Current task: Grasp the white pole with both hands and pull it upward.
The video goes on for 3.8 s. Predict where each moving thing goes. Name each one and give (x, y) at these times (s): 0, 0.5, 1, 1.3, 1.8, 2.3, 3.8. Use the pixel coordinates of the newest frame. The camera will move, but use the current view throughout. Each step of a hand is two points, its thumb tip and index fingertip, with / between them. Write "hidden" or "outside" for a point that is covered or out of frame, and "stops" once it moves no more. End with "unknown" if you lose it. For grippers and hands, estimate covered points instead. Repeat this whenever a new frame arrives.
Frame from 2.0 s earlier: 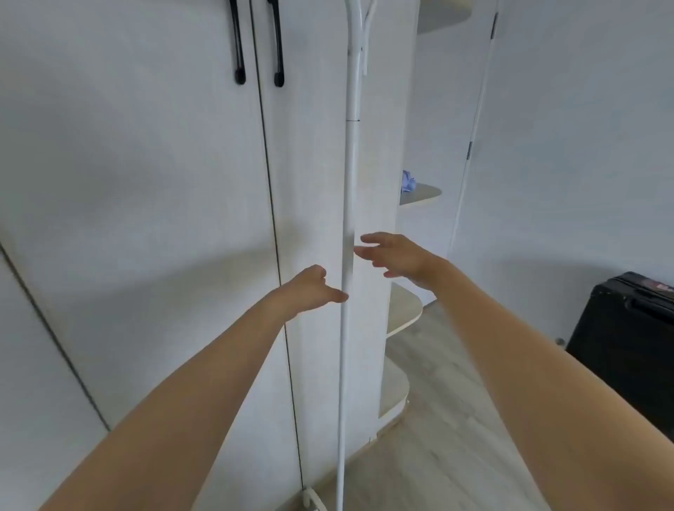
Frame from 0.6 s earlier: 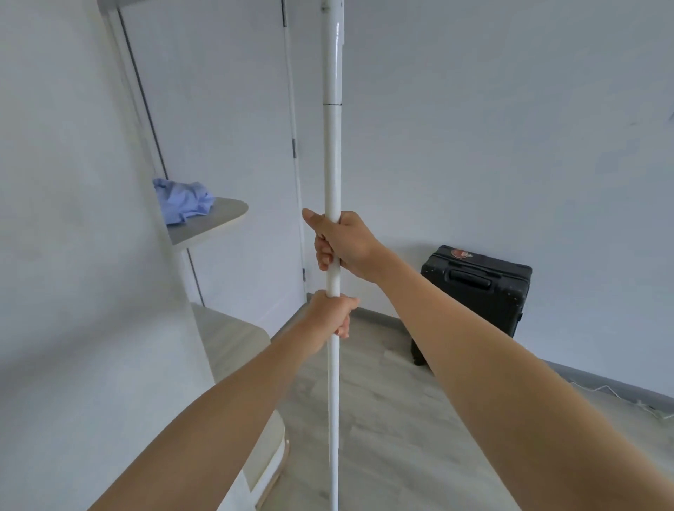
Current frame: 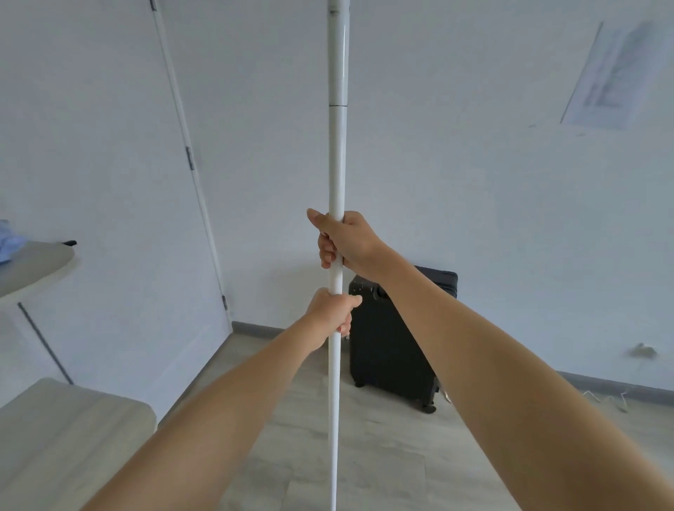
white metal clothes rack: (336, 274) (404, 231) (474, 215) (471, 224) (518, 222) (603, 216) (673, 186)
left hand: (358, 297)/(351, 306) (415, 257)/(408, 260) (477, 239)/(473, 241) (472, 246)/(469, 248) (511, 241)/(514, 243) (596, 236)/(596, 235) (663, 201)/(664, 202)
right hand: (307, 214)/(328, 233) (383, 186)/(402, 201) (455, 177)/(472, 189) (451, 189)/(470, 206) (494, 189)/(516, 203) (581, 182)/(601, 195) (670, 170)/(668, 171)

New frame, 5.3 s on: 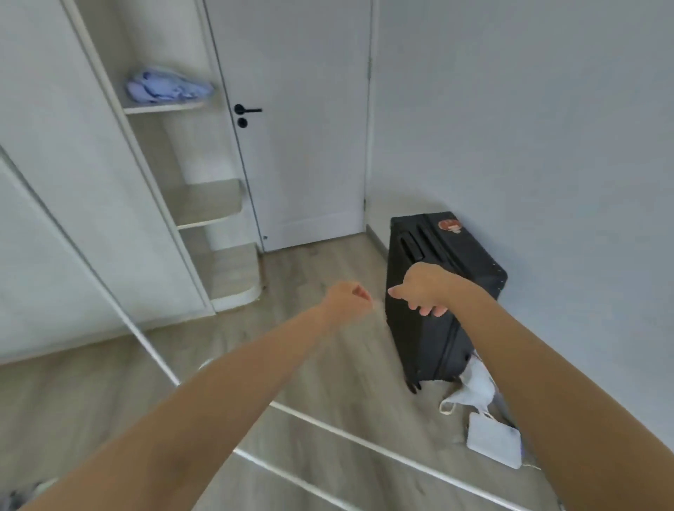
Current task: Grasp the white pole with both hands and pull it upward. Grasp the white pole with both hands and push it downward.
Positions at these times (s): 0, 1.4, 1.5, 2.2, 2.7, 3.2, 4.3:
white metal clothes rack: (305, 418) (46, 184) (67, 178) (189, 131) (241, 130) (276, 124) (251, 213)
left hand: (369, 307)/(368, 305) (81, 203)/(78, 198) (97, 198)/(92, 191) (211, 149)/(202, 146) (255, 146)/(249, 143) (287, 138)/(278, 134) (287, 179)/(284, 176)
right hand: (389, 290)/(406, 305) outside/(6, 162) (23, 139)/(37, 155) (170, 96)/(175, 107) (232, 106)/(231, 109) (270, 101)/(268, 104) (287, 148)/(288, 154)

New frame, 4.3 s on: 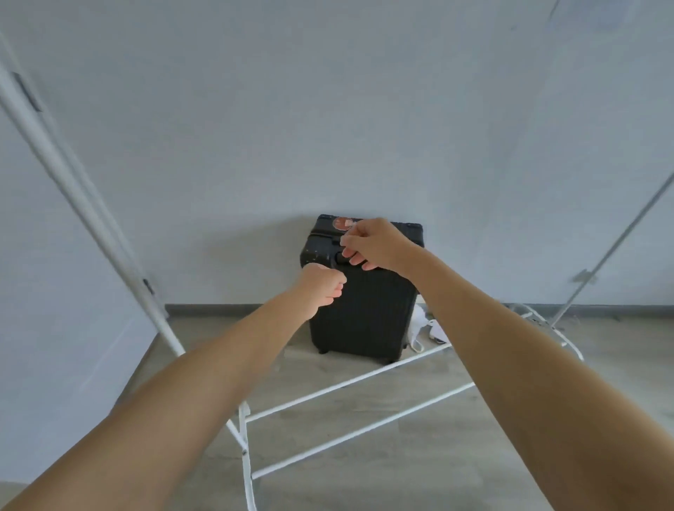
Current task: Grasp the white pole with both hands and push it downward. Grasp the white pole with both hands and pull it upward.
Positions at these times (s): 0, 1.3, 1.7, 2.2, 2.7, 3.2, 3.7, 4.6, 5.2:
white metal clothes rack: (353, 381) (353, 381) outside outside outside outside outside outside outside
left hand: (342, 285)/(341, 283) outside outside outside outside outside outside outside outside
right hand: (342, 237)/(341, 246) outside outside outside outside outside outside outside outside

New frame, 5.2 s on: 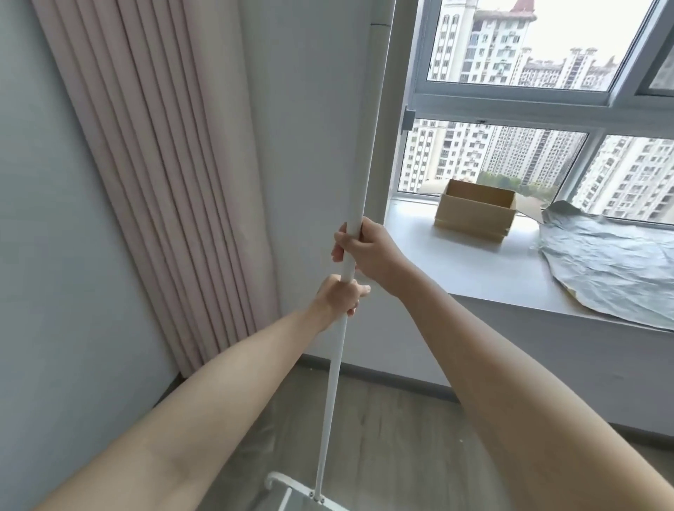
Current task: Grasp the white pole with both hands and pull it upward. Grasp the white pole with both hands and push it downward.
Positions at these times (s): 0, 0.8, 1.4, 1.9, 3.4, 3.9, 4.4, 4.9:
white metal clothes rack: (349, 268) (318, 274) hidden hidden hidden hidden hidden hidden
left hand: (365, 289)/(358, 294) (294, 348)/(301, 355) unknown
right hand: (337, 234)/(341, 239) (294, 301)/(326, 282) unknown

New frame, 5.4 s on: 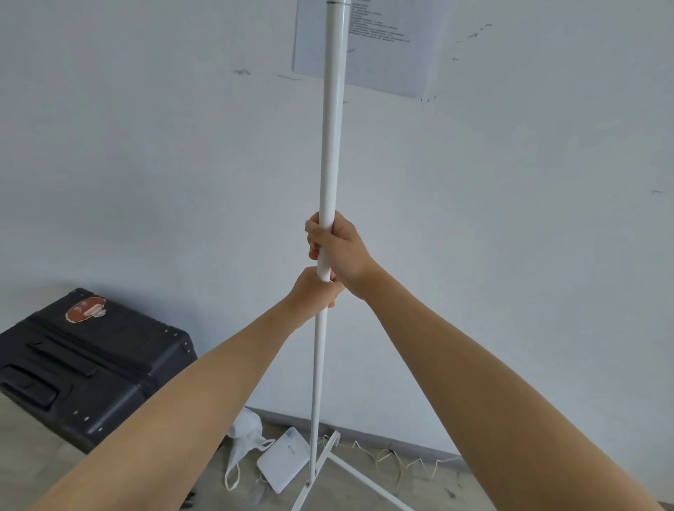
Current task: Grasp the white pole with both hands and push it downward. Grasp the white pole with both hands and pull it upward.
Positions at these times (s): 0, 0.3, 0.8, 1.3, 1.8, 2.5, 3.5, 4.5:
white metal clothes rack: (323, 269) (311, 298) (321, 310) (320, 288) (348, 352) hidden hidden outside
left hand: (335, 284)/(334, 290) (326, 308)/(324, 318) (332, 307)/(327, 325) (334, 299)/(332, 304) (370, 372)/(342, 357) outside unknown
right hand: (311, 226)/(315, 234) (290, 248)/(305, 259) (299, 254)/(313, 265) (306, 245)/(309, 251) (444, 343)/(436, 345) unknown

